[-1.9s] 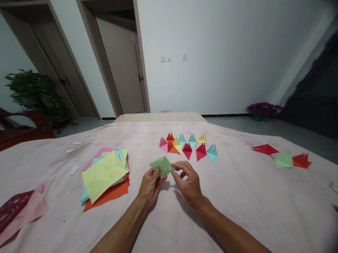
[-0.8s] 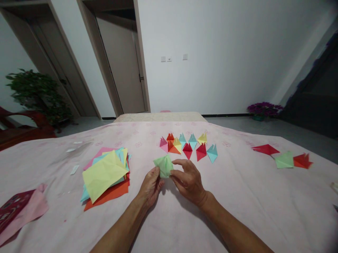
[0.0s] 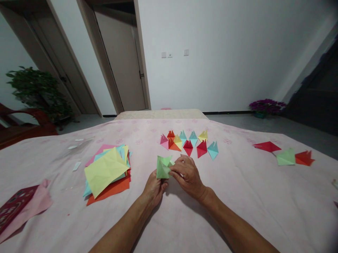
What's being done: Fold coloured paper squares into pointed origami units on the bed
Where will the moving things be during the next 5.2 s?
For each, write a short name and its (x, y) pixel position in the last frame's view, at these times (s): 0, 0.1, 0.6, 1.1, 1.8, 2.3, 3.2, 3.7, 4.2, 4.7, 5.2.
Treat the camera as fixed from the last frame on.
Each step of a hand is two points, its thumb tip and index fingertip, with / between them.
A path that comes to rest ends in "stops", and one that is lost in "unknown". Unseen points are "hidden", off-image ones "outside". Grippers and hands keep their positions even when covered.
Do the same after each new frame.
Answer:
left hand: (170, 172)/(168, 168) (170, 173)/(168, 169) (170, 173)/(169, 169) (168, 169)/(168, 168) (166, 167)/(166, 165) (170, 168)/(170, 164) (176, 173)/(175, 169) (173, 172)/(171, 166) (168, 169)/(167, 165) (170, 170)/(170, 166) (171, 171)/(169, 166)
right hand: (170, 172)/(169, 171) (170, 171)/(169, 171) (170, 173)/(170, 176) (171, 170)/(173, 167) (175, 169)/(172, 162) (172, 168)/(172, 168) (177, 171)/(177, 174) (176, 166)/(173, 166) (174, 171)/(170, 169) (174, 166)/(176, 164) (173, 168)/(171, 169)

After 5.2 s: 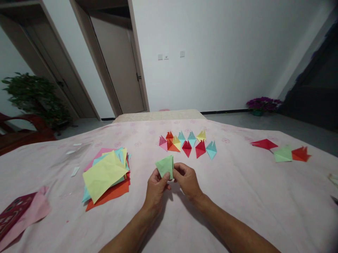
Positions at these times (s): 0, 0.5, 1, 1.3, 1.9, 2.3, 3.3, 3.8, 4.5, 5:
left hand: (170, 172)/(168, 168) (169, 177)/(162, 165) (163, 170)/(166, 171) (162, 167)/(165, 166) (162, 167)/(165, 166) (161, 167)/(164, 166) (163, 167)/(166, 171) (166, 170)/(167, 172) stops
right hand: (171, 170)/(170, 171) (173, 167)/(174, 175) (172, 170)/(167, 167) (176, 165)/(176, 160) (180, 170)/(171, 162) (179, 174)/(170, 163) (174, 172)/(171, 174) (174, 168)/(173, 167) (172, 172)/(170, 171) (173, 170)/(172, 170)

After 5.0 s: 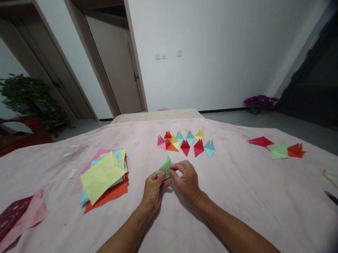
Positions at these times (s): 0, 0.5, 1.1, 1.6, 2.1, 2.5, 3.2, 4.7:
light green folded paper: (166, 167) (166, 167) (168, 172) (171, 176) (166, 167) (169, 164) (166, 167) (164, 166)
left hand: (166, 172)/(167, 170) (166, 172)/(167, 171) (169, 174)/(169, 174) (172, 176)/(172, 178) (165, 170)/(163, 167) stops
right hand: (171, 170)/(171, 170) (171, 165)/(169, 166) (173, 165)/(172, 166) (172, 166)/(172, 165) (168, 174)/(167, 164) (173, 171)/(171, 162) (173, 172)/(170, 161) (171, 171)/(169, 173)

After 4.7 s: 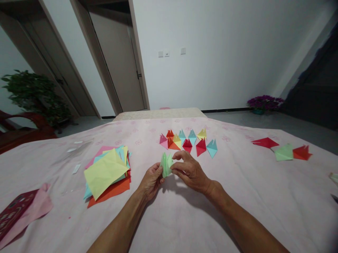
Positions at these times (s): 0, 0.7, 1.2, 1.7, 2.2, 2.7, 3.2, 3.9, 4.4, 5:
light green folded paper: (167, 164) (168, 167) (168, 167) (163, 164) (164, 165) (166, 167) (169, 171) (173, 181) (173, 173) (174, 174)
left hand: (164, 166)/(166, 165) (166, 169)/(168, 169) (168, 170)/(169, 170) (166, 169)/(167, 165) (170, 172)/(170, 170) (170, 171)/(170, 167) (171, 172)/(172, 170) (178, 177)/(175, 184) (166, 175)/(167, 166) (180, 198)/(178, 176)
right hand: (174, 169)/(171, 171) (173, 165)/(173, 168) (175, 166)/(175, 168) (172, 173)/(169, 165) (173, 171)/(170, 169) (173, 170)/(171, 172) (172, 166)/(170, 168) (173, 166)/(173, 170) (181, 168)/(181, 173) (180, 169)/(180, 161)

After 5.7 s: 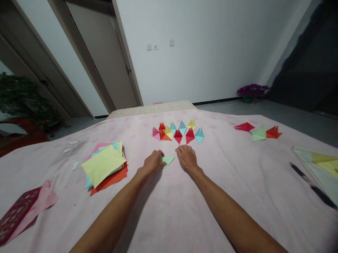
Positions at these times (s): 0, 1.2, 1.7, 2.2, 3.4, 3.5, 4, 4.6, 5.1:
light green folded paper: (167, 161) (159, 154) (158, 156) (157, 158) (157, 153) (158, 153) (159, 152) (159, 154) (161, 158)
left hand: (165, 164)/(164, 158) (158, 161)/(156, 157) (158, 160)/(158, 160) (156, 159)/(154, 161) (157, 157)/(156, 158) (157, 157)/(156, 158) (157, 158)/(155, 158) (157, 156)/(155, 159) (161, 158)/(160, 160)
right hand: (178, 150)/(177, 152) (162, 153)/(161, 155) (162, 154)/(162, 154) (161, 157)/(162, 154) (160, 156)/(158, 156) (158, 157)/(157, 156) (158, 157)/(158, 153) (160, 153)/(161, 156) (162, 152)/(163, 154)

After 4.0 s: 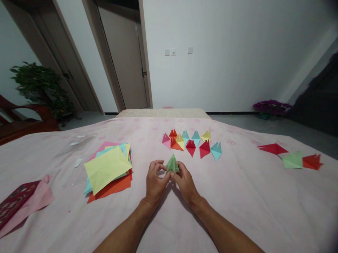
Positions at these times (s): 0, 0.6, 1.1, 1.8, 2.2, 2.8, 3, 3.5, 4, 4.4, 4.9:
light green folded paper: (173, 165) (172, 167) (174, 173) (175, 171) (169, 177) (176, 180) (175, 180) (175, 178) (175, 177) (174, 174) (176, 177)
left hand: (169, 172)/(166, 172) (170, 170)/(166, 173) (174, 173)/(172, 175) (173, 170)/(170, 174) (167, 165)/(165, 171) (173, 183)/(178, 175) (172, 186)/(177, 175) (171, 179)/(173, 175) (170, 175)/(172, 174) (168, 172)/(167, 174) (172, 177)/(175, 169)
right hand: (171, 172)/(171, 166) (174, 167)/(173, 170) (176, 166)/(177, 168) (182, 161)/(182, 168) (173, 178)/(173, 177) (178, 175)/(175, 172) (180, 176)/(175, 177) (180, 174)/(175, 172) (180, 172)/(175, 171) (178, 168)/(178, 169) (178, 168)/(180, 167)

